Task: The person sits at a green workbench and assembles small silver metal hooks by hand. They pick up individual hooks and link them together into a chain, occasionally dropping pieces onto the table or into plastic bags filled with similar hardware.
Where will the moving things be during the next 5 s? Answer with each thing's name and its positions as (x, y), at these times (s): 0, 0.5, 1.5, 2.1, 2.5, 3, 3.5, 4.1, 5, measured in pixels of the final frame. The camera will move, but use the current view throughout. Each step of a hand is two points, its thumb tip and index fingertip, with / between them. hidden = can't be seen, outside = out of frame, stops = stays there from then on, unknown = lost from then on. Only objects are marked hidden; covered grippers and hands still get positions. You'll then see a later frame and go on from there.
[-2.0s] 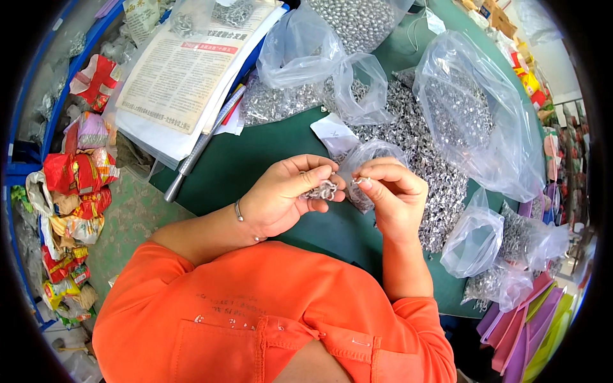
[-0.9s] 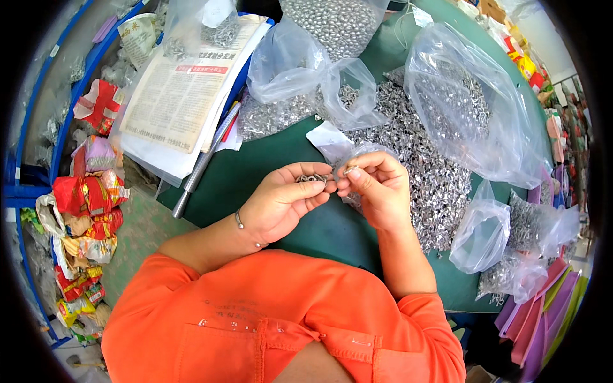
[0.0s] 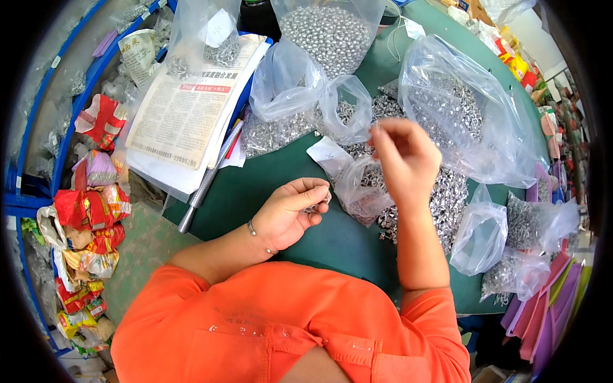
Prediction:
bunch of small silver hooks: (318, 202) (314, 190) (315, 204) (302, 206) (296, 213) (304, 219) (327, 200) (313, 211) (332, 210)
small silver hook: hidden (330, 187) (336, 204) (332, 203) (328, 210) (356, 210) hidden hidden hidden
small silver hook: hidden hidden hidden (329, 215) (325, 221) (333, 226) (341, 190) (339, 197) hidden
left hand: (318, 188)/(324, 187) (319, 190)/(329, 182) (321, 197)/(329, 196) (321, 205)/(326, 200) (317, 214)/(321, 207) (325, 218)/(332, 210) (331, 189)/(339, 181) (322, 191)/(329, 189) (320, 189)/(358, 184)
right hand: (376, 131)/(377, 127) (336, 193)/(338, 185) (339, 209)/(335, 202) (339, 206)/(339, 199) (333, 212)/(346, 202) (365, 211)/(374, 207) (371, 141)/(372, 132) (344, 200)/(353, 193) (351, 211)/(349, 201)

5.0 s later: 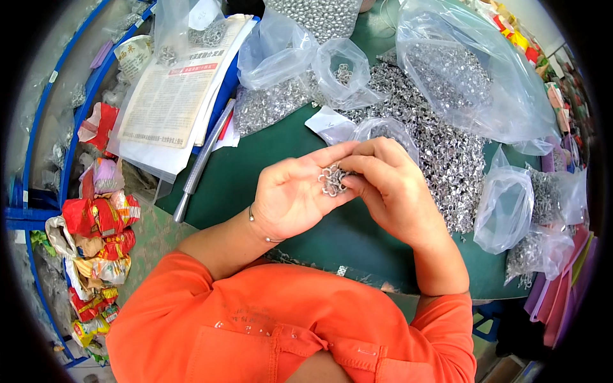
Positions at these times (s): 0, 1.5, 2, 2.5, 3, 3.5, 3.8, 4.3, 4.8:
bunch of small silver hooks: (332, 179) (328, 190) (334, 188) (338, 203) (334, 193) (337, 194) (333, 203) (324, 190) (323, 189)
left hand: (315, 153)/(360, 147) (342, 195)/(347, 191) (339, 190)/(348, 182) (341, 185)/(356, 188) (342, 196)/(352, 182) (340, 191)/(350, 184) (339, 192)/(354, 184) (341, 194)/(349, 193) (340, 193)/(348, 194)
right hand: (356, 179)/(352, 165) (375, 197)/(395, 174) (366, 192)/(370, 177) (357, 206)/(360, 201) (356, 205)/(358, 195) (357, 206)/(362, 195) (360, 205)/(363, 197) (363, 202)/(366, 196) (363, 199)/(366, 194)

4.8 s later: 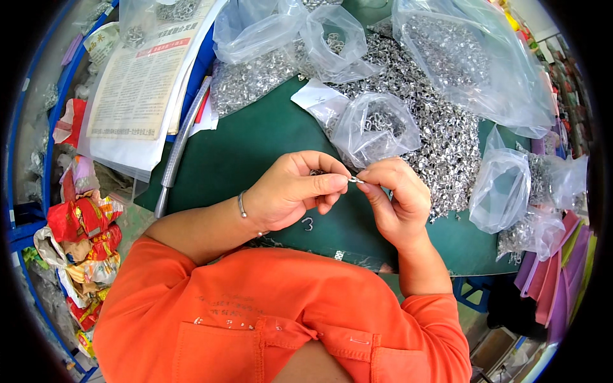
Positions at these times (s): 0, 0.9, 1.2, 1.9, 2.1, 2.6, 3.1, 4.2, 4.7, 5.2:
bunch of small silver hooks: (317, 173) (314, 154) (320, 156) (326, 167) (325, 168) (321, 171) (324, 168) (313, 177) (321, 160) (304, 135)
left hand: (337, 177)/(345, 177) (335, 157)/(340, 146) (320, 135)/(336, 136) (339, 172)/(348, 161) (338, 170)/(347, 160) (336, 168)/(345, 163) (335, 168)/(349, 158) (330, 164)/(343, 164) (331, 161)/(341, 147) (311, 131)/(318, 124)
right hand: (361, 181)/(366, 178) (377, 47)/(381, 37) (348, 149)/(343, 131) (363, 172)/(372, 162) (362, 176)/(372, 166) (384, 165)/(392, 159) (356, 177)/(355, 169) (360, 182)/(375, 163) (390, 82)/(394, 72) (326, 220)/(327, 208)

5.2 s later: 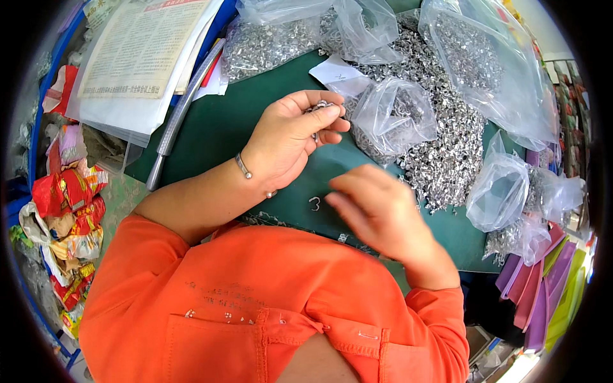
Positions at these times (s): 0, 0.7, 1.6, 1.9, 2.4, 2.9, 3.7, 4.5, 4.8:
bunch of small silver hooks: (324, 110) (326, 145) (335, 141) (333, 142) (329, 155) (326, 162) (339, 159) (341, 139) (335, 144)
small silver 3-shaped hook: (315, 203) hidden (365, 157) (367, 155) (367, 159) (365, 156) hidden hidden hidden
left hand: (333, 107)/(339, 101) (335, 132)/(348, 127) (353, 148)/(358, 142) (351, 149)/(360, 143) (351, 145)/(359, 150) (348, 144)/(360, 147) (333, 99)/(375, 138) (353, 152)/(365, 132) (358, 155)/(366, 142)
right hand: (338, 200)/(341, 187) (338, 206)/(342, 198) (365, 164)/(382, 154) (371, 163)/(386, 160) (372, 164)/(388, 159) (377, 164)/(381, 157) (362, 157)/(361, 139) (384, 157)/(396, 144) (378, 159)/(399, 136)

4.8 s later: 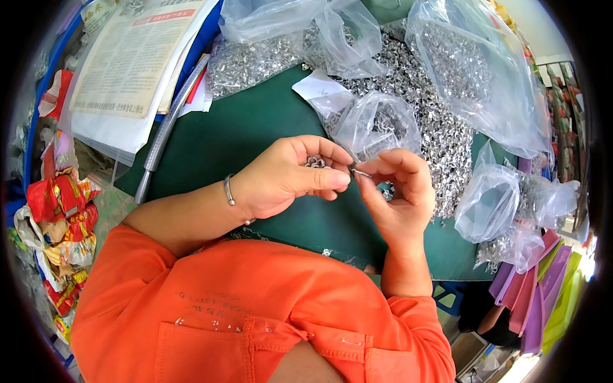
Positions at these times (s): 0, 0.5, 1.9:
bunch of small silver hooks: (316, 163) (310, 160) (316, 144)
small silver hook: hidden (351, 174) (348, 143)
left hand: (338, 174)/(348, 160) (338, 166)/(337, 166) (325, 147)/(346, 130)
right hand: (361, 176)/(381, 154) (382, 164)/(386, 153) (355, 151)/(357, 139)

